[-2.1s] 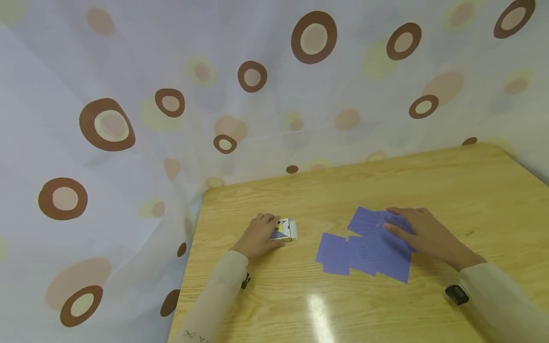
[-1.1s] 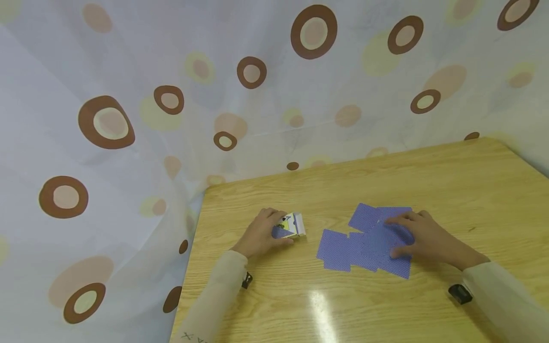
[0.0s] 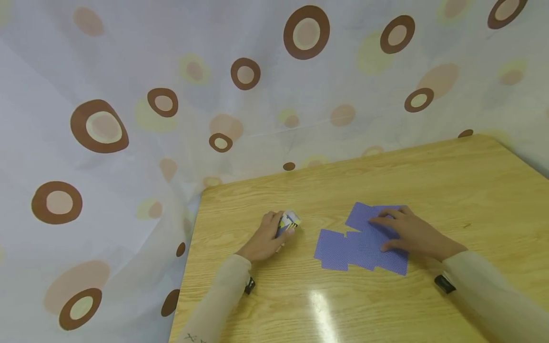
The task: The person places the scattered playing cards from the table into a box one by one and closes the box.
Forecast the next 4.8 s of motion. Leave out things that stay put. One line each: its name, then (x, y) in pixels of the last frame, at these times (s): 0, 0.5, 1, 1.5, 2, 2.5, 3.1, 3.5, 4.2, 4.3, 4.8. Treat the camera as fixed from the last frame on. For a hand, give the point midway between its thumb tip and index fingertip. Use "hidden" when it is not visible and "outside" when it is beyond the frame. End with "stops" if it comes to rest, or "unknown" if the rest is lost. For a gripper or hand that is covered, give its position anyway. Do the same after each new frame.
playing card box: (287, 225) (290, 231) (295, 240) (297, 235) stops
blue-backed playing card: hidden (381, 242) (383, 238) (384, 241) (385, 235) (375, 225) (363, 225) (355, 226) (337, 226) (334, 226) (329, 228)
blue-backed playing card: hidden hidden (430, 265) (441, 273) (446, 272) stops
left hand: (296, 219) (298, 225) (302, 228) (304, 233) (304, 227) (307, 228) (307, 229) stops
right hand: (377, 233) (383, 238) (384, 228) (383, 238) (382, 234) (373, 226) (362, 224) (355, 226) (337, 225) (334, 226) (332, 226)

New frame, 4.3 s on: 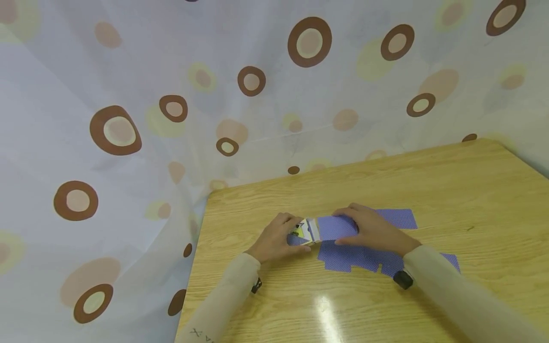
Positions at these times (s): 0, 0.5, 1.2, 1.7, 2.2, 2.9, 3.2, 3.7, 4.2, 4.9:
blue-backed playing card: (337, 228) (332, 230) (328, 232) (324, 232) (321, 231) (319, 230) (317, 230) hidden hidden hidden
right hand: (338, 227) (335, 228) (330, 230) (326, 228) (329, 228) (323, 228) (321, 228) (319, 226) (321, 232) (355, 231)

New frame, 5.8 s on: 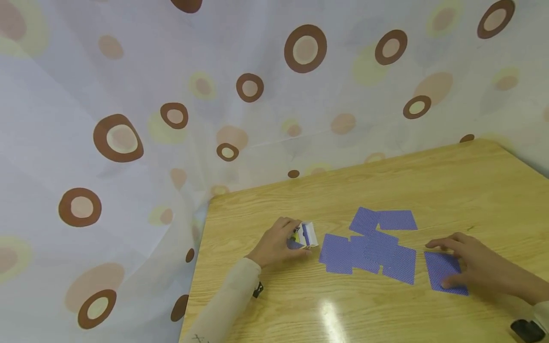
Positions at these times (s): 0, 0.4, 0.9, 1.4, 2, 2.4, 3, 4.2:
blue-backed playing card: (446, 272) (440, 269) (431, 256) (449, 261) (450, 264) (444, 254) (443, 252) (420, 235)
right hand: (433, 263) (427, 258) (422, 249) (431, 253) (442, 256) (432, 248) (437, 245) (413, 237)

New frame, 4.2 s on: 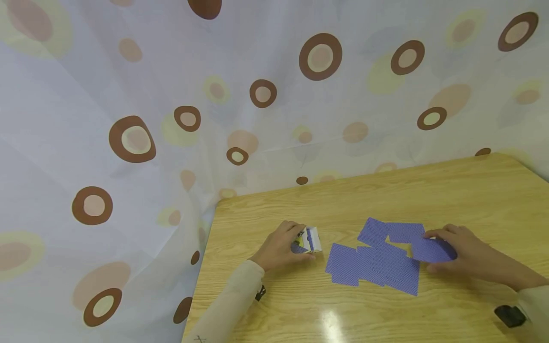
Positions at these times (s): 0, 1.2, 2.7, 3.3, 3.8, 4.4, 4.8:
blue-backed playing card: (433, 250) (388, 240) (369, 237) (356, 237) (345, 239) stops
right hand: (425, 251) (384, 239) (366, 236) (353, 235) (344, 237) (343, 238) (340, 239)

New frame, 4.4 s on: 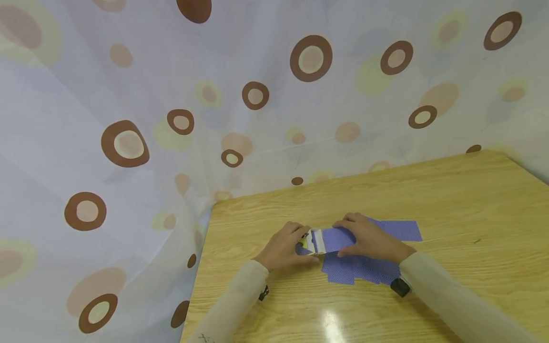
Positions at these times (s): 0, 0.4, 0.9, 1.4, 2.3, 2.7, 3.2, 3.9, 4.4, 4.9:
blue-backed playing card: (339, 239) (338, 239) (331, 235) (330, 239) (328, 241) (327, 240) (325, 242) (321, 241) hidden hidden
right hand: (338, 237) (336, 238) (331, 234) (332, 238) (330, 240) (326, 238) (330, 238) (325, 239) (325, 239) (356, 226)

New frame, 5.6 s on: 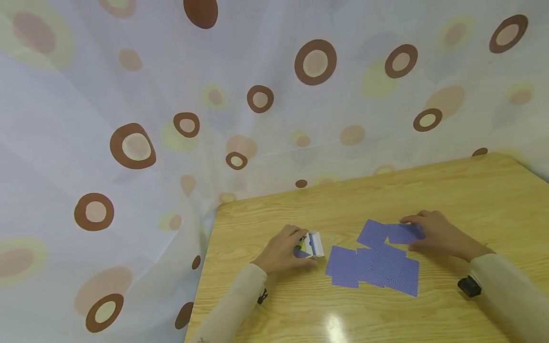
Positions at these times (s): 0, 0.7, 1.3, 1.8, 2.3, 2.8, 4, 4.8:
right hand: (404, 233) (418, 238) (416, 240) (413, 236) (409, 238) (408, 240) (402, 239) (413, 237)

